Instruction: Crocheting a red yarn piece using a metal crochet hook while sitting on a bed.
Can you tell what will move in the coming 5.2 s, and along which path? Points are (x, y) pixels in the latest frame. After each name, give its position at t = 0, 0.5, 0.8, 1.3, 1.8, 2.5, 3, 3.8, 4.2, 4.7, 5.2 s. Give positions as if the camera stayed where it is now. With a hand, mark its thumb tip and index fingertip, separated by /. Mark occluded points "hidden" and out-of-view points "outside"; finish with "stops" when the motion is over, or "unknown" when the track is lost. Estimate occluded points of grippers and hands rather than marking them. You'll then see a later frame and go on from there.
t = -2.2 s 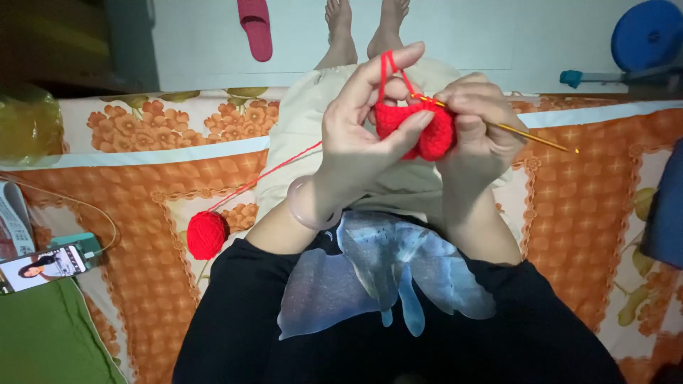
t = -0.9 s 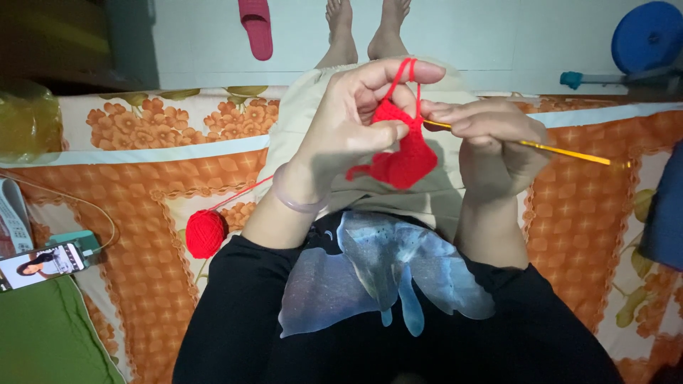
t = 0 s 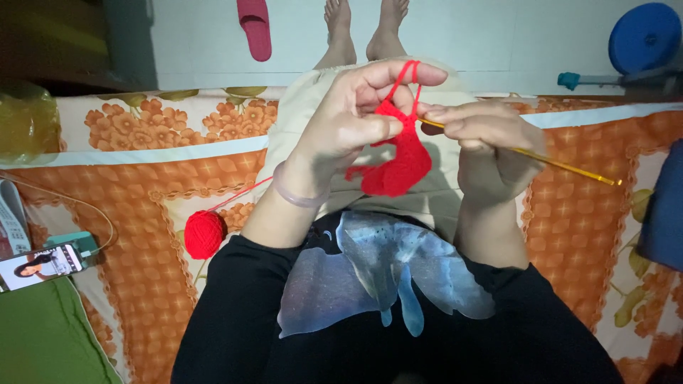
red crocheted piece: (401, 157) (397, 160) (401, 136) (419, 130) (434, 145) (432, 141) (431, 139) (423, 126) (432, 125) (433, 124) (419, 124)
gold metal crochet hook: (514, 149) (514, 151) (503, 93) (487, 117) (520, 90) (519, 106) (541, 101) (491, 148) (480, 154) (495, 146) (519, 140)
left hand: (402, 127)/(438, 78) (396, 128)/(437, 84) (409, 114)/(435, 82) (424, 115)/(429, 63) (393, 145)/(398, 142) (430, 126)/(422, 58) (421, 118)/(432, 60) (418, 109)/(431, 70) (428, 114)/(407, 49) (427, 108)/(414, 44) (406, 101)/(395, 44)
right hand: (476, 132)/(449, 130) (464, 134)/(449, 128) (484, 98)/(461, 104) (464, 107)/(448, 105) (512, 89)/(490, 97) (507, 101)/(481, 105) (505, 105)/(481, 107) (456, 131)/(444, 120) (465, 134)/(455, 113) (479, 135)/(465, 116) (488, 126)/(466, 124)

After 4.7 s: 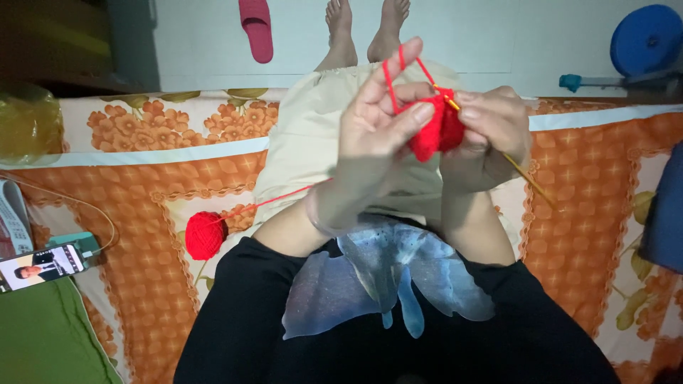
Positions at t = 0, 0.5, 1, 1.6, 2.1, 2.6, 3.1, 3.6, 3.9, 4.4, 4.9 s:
red crocheted piece: (433, 125) (419, 125) (438, 126) (446, 116) (441, 139) (434, 142) (426, 133) (415, 152) (405, 164) (416, 126) (423, 133)
gold metal crochet hook: (495, 147) (519, 141) (510, 107) (478, 85) (488, 88) (472, 98) (496, 122) (522, 133) (528, 115) (497, 102) (503, 120)
left hand: (428, 109)/(414, 45) (406, 102)/(395, 45) (430, 109)/(428, 65) (427, 108)/(444, 87) (409, 128)/(422, 121) (395, 111)/(417, 70) (428, 109)/(409, 46) (419, 123)/(425, 66) (415, 130)/(436, 76) (414, 110)/(422, 52) (427, 116)/(425, 61)
right hand: (479, 136)/(465, 117) (488, 127)/(466, 125) (495, 100)/(472, 93) (483, 75)/(465, 54) (496, 82)/(479, 69) (492, 92)/(473, 86) (472, 115)/(457, 105) (493, 127)/(470, 121) (498, 119)/(472, 118) (479, 103)/(455, 101) (477, 110)/(457, 110)

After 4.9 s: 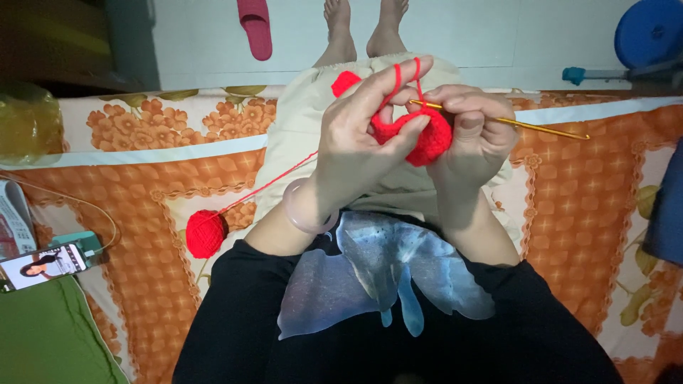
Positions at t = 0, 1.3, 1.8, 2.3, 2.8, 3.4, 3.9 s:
red crocheted piece: (418, 133) (422, 139) (413, 130) (430, 113) (422, 124) (425, 130) (443, 142)
gold metal crochet hook: (499, 119) (530, 93) (512, 147) (474, 152) (508, 157) (483, 116) (519, 92)
left hand: (422, 117)/(419, 61) (402, 114)/(419, 70) (406, 116)/(421, 72) (429, 109)/(413, 53) (406, 105)/(407, 64) (419, 106)/(426, 74) (391, 142)/(394, 139)
right hand: (472, 110)/(453, 110) (490, 99)/(467, 102) (455, 127)/(438, 115) (461, 132)/(454, 105) (485, 144)/(461, 130) (461, 116)/(448, 101) (495, 92)/(477, 104)

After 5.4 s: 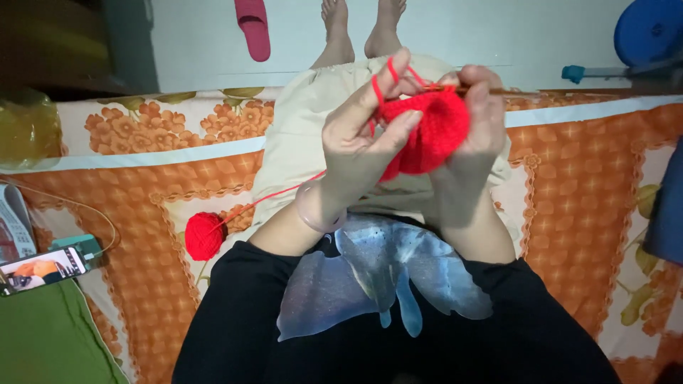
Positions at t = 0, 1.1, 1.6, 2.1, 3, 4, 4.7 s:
red crocheted piece: (427, 130) (403, 161) (406, 136) (422, 140) (422, 141) (427, 118) (424, 140)
gold metal crochet hook: (497, 92) (517, 121) (480, 105) (494, 100) (537, 109) (472, 165) (493, 105)
left hand: (414, 113)/(397, 58) (398, 132)/(416, 76) (405, 116)/(418, 63) (421, 122)/(419, 71) (400, 121)/(410, 77) (422, 114)/(413, 66) (411, 101)/(413, 75)
right hand: (483, 89)/(462, 76) (478, 120)/(458, 119) (467, 106)/(444, 110) (483, 98)/(466, 102) (480, 112)/(460, 108) (452, 129)/(449, 116) (491, 105)/(467, 106)

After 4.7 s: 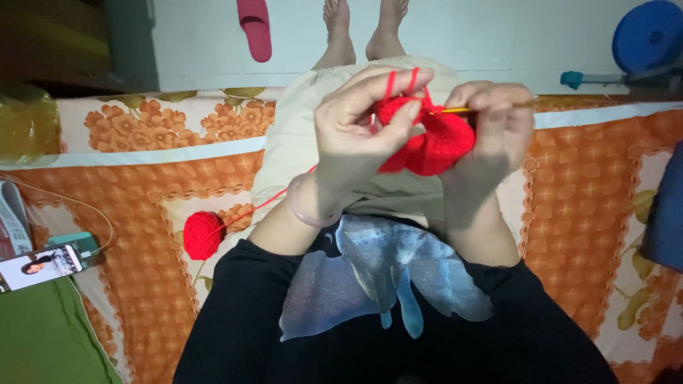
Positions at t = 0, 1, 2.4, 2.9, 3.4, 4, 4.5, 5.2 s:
red crocheted piece: (430, 139) (442, 144) (400, 174) (361, 199) (335, 213) (337, 232) (381, 213) (459, 227)
gold metal crochet hook: (499, 106) (520, 99) (450, 135) (404, 142) (406, 200) (422, 202) (448, 194) (536, 217)
left hand: (418, 100)/(422, 74) (404, 145)/(418, 124) (387, 154)/(369, 122) (339, 171)/(334, 165) (327, 197)/(303, 151) (318, 218)/(343, 160) (381, 188)/(376, 158) (452, 207)/(467, 164)
right hand: (498, 105)/(474, 106) (486, 104)/(468, 106) (447, 131)/(433, 121) (395, 139)/(381, 125) (372, 198)/(359, 181) (388, 208)/(368, 205) (420, 187)/(405, 181) (512, 203)/(491, 196)

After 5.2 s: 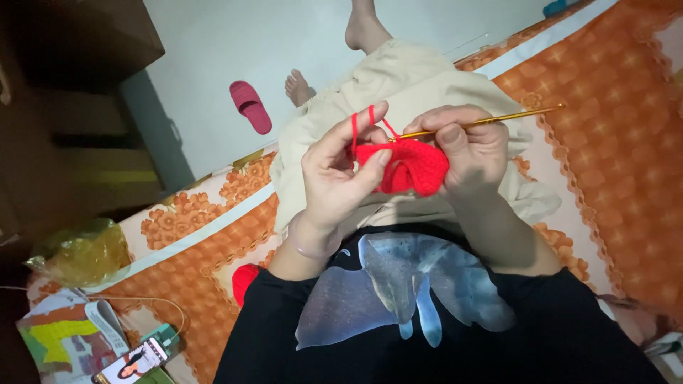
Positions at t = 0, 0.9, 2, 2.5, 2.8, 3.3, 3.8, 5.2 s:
red crocheted piece: (408, 166) (502, 173) (456, 117) (448, 140) (446, 146) (445, 152) (451, 165) (448, 144)
gold metal crochet hook: (477, 123) (588, 129) (507, 155) (534, 157) (531, 160) (504, 129) (513, 112) (512, 133)
left hand: (391, 150)/(377, 104) (480, 150)/(486, 113) (448, 109)/(427, 69) (435, 120)/(427, 81) (433, 125)/(429, 92) (440, 119)/(445, 93) (434, 147)/(440, 128) (450, 126)/(416, 65)
right hand: (444, 121)/(429, 126) (549, 129)/(530, 135) (471, 121)/(474, 110) (493, 142)/(478, 130) (493, 146)/(475, 140) (473, 123)/(461, 117) (477, 121)/(463, 127) (478, 126)/(469, 118)

